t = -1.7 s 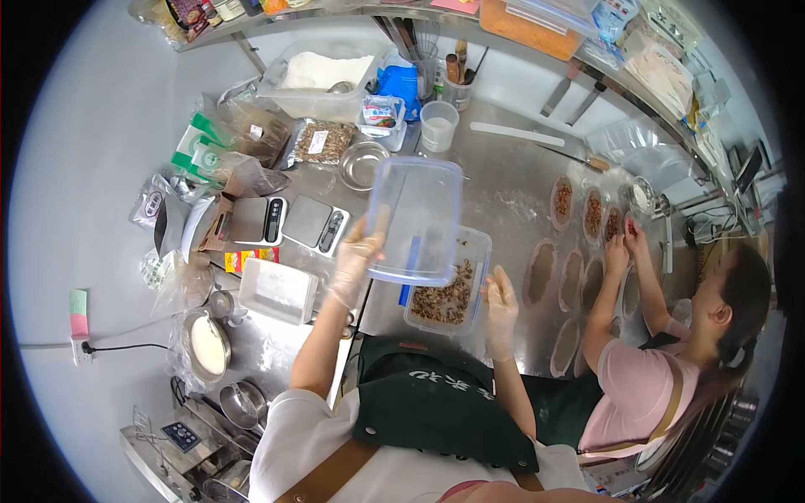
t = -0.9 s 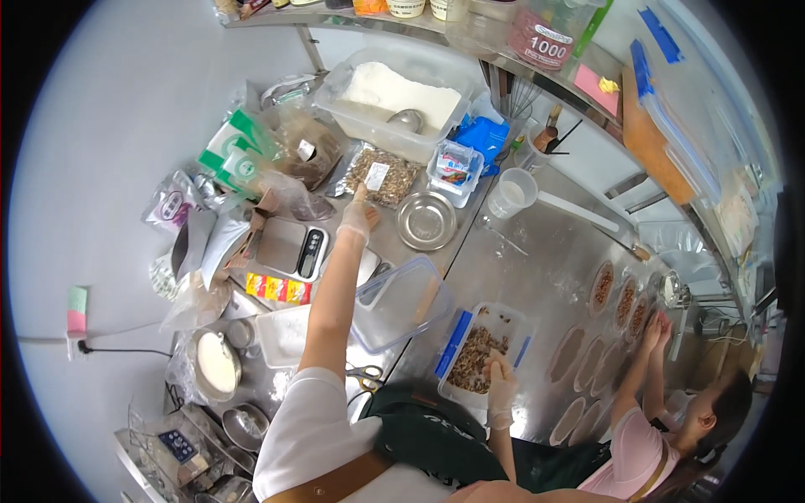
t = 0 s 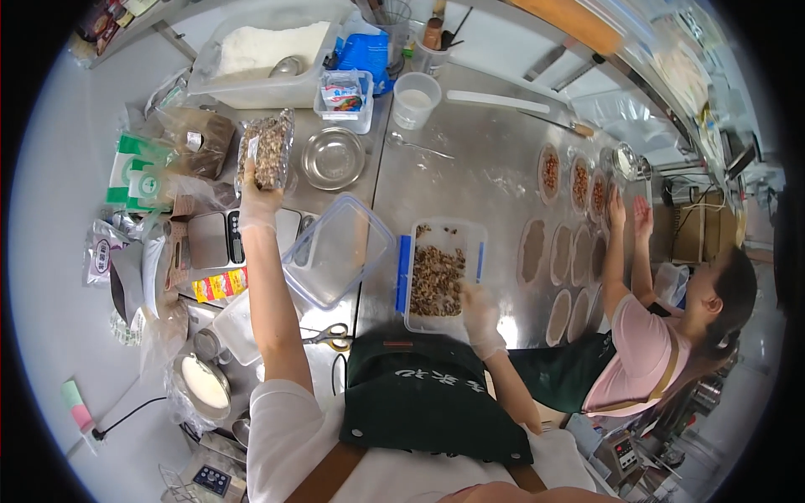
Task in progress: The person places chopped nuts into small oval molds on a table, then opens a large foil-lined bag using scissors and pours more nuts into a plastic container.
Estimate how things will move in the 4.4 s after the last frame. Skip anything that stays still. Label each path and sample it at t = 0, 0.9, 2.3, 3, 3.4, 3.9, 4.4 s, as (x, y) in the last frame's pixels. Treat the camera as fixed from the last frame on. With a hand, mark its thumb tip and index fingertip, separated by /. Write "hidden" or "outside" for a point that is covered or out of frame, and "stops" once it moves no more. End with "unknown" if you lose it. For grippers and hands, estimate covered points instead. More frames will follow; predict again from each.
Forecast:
clear plastic nut container with blue clips: (441, 275) (440, 238) (450, 274) (563, 413) (579, 428) (549, 364) (470, 275)
sealed bag of nuts with white label: (265, 153) (326, 300) (317, 255) stops
left hand: (249, 161)/(258, 155) (306, 316)/(320, 293) (419, 287)/(398, 247) (427, 448)/(463, 370) (436, 456)/(485, 409) (451, 378)/(432, 291) (451, 276)/(438, 248)
right hand: (465, 294)/(462, 284) (478, 254)/(482, 249) (479, 282)/(481, 278) (653, 432)/(659, 365) (637, 456)/(664, 393) (636, 369)/(640, 326) (498, 278)/(519, 264)

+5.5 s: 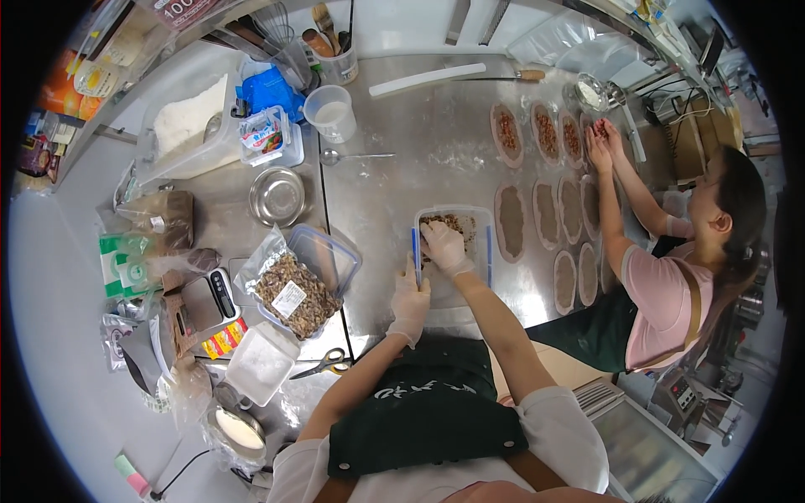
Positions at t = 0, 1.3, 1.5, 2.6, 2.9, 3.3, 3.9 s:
handful of chopped nuts: hidden (521, 148) (513, 145) hidden hidden (516, 126) (514, 126)
left hand: (425, 281)/(408, 254) (387, 223)/(381, 205) (384, 225)/(378, 208) stops
right hand: (421, 240)/(422, 225) (526, 141)/(517, 146) (515, 139)/(511, 142) (515, 117)/(509, 117) (509, 110)/(503, 111) (518, 113)/(512, 112) (515, 120)/(514, 114)

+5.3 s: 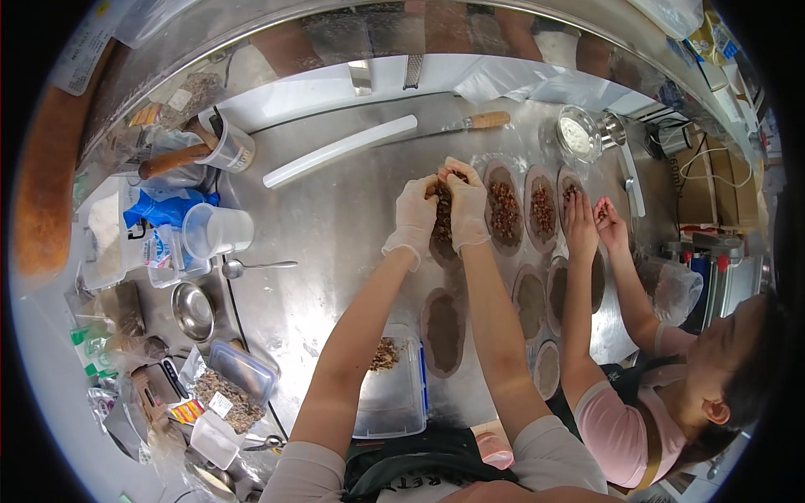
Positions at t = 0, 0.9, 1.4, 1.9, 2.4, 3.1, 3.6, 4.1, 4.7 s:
handful of chopped nuts: (448, 180) (460, 231) (458, 205) (460, 205) (461, 208) (522, 220) (514, 206) (508, 183) hidden
left hand: (433, 195)/(434, 177) (436, 245)/(431, 225) (427, 228)/(422, 207) (428, 227)/(425, 206) (425, 224)/(422, 206) (456, 225)/(455, 205) (491, 218)/(487, 193) (487, 209)/(487, 184) (484, 160)/(485, 154)
right hand: (450, 174)/(451, 163) (464, 228)/(462, 216) (464, 206)/(464, 193) (462, 202)/(461, 192) (458, 204)/(458, 196) (525, 212)/(520, 202) (517, 210)/(517, 193) (510, 188)/(507, 166) (509, 184)/(507, 169)

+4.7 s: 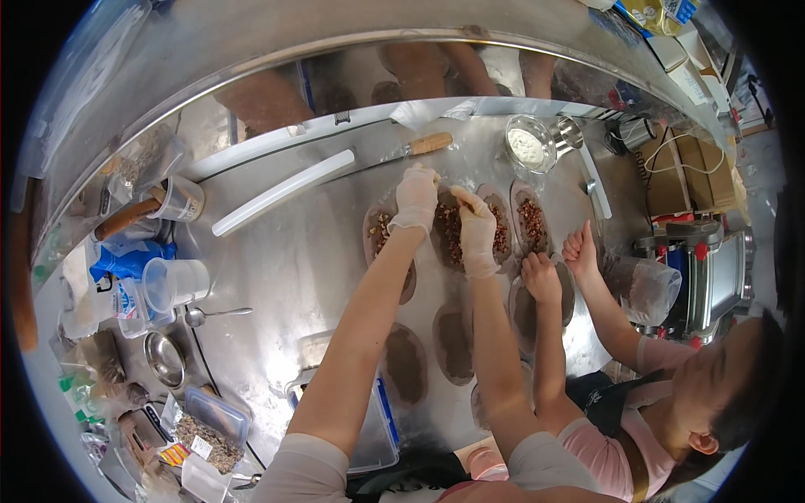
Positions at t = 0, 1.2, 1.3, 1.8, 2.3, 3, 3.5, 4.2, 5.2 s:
clear plastic nut container with blue clips: (358, 421) (358, 421) (358, 421) (325, 403) (346, 444) (331, 437) (335, 437) (319, 436) (297, 431)
handful of chopped nuts: hidden hidden hidden hidden hidden (317, 380) (319, 378) (314, 386) (422, 308)
left hand: (438, 185)/(438, 179) (265, 386)/(255, 374) (295, 412)/(276, 398) (305, 415)/(306, 401) (319, 443)/(310, 418) (317, 438)/(297, 411) (313, 436)/(294, 409) (304, 432)/(286, 409) (266, 401)/(255, 385)
right hand: (464, 207)/(460, 192) (417, 368)/(415, 352) (371, 409)/(369, 393) (416, 432)/(418, 421) (349, 411)/(355, 389) (313, 389)/(311, 366) (305, 380)/(303, 363) (311, 368)/(303, 375) (430, 274)/(415, 291)

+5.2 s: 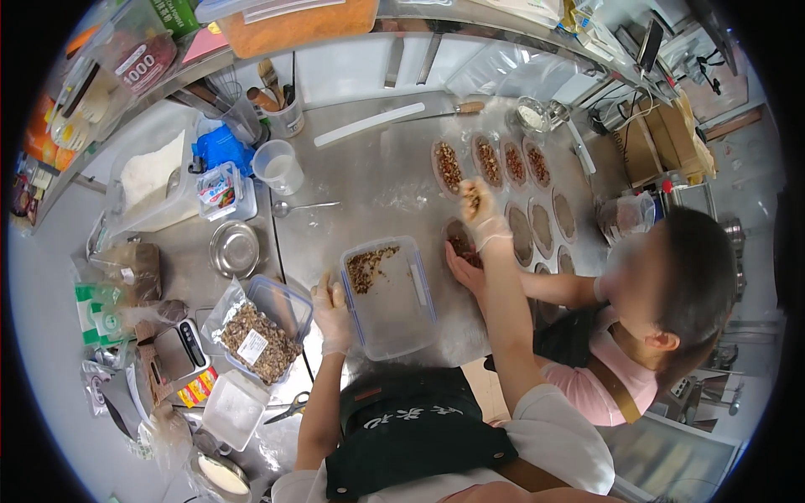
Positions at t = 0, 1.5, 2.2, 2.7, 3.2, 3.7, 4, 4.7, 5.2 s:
handful of chopped nuts: (472, 201) (514, 165) (408, 362) (407, 382) (409, 379) (402, 374) (406, 372) (444, 357) (468, 353)
left hand: (336, 288)/(325, 276) (311, 300)/(308, 287) (335, 302)/(313, 286) (351, 334)/(339, 312) (354, 335)/(343, 313) (346, 334)/(334, 314) (346, 333)/(334, 314) (431, 263)/(427, 245) (437, 243)/(434, 227)
right hand: (477, 176)/(468, 187) (525, 155)/(515, 160) (404, 336)/(402, 357) (400, 362)/(399, 381) (403, 357)/(402, 377) (398, 351)/(396, 370) (400, 350)/(399, 368) (441, 336)/(439, 352) (469, 331)/(463, 348)

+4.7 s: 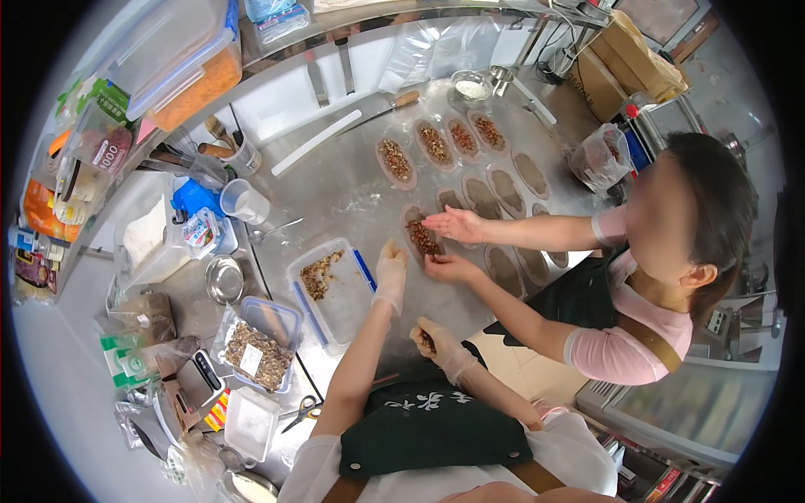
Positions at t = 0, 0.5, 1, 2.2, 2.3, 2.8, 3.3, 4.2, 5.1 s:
handful of chopped nuts: (426, 340) (452, 332) (456, 282) (442, 300) (444, 301) (450, 278) (442, 258) (453, 297) (451, 302)
left hand: (400, 253)/(393, 238) (406, 233)/(401, 220) (401, 243)/(394, 229) (335, 280)/(330, 273) (334, 280)/(331, 273) (337, 279)/(330, 273) (429, 277)/(424, 270) (428, 243)/(426, 237) (413, 270)/(412, 263)
right hand: (419, 319)/(419, 336) (449, 310)/(445, 327) (457, 262)/(452, 278) (443, 277)/(439, 293) (443, 277)/(439, 293) (451, 259)/(442, 271) (444, 242)/(437, 250) (457, 276)/(446, 286) (455, 283)/(444, 292)

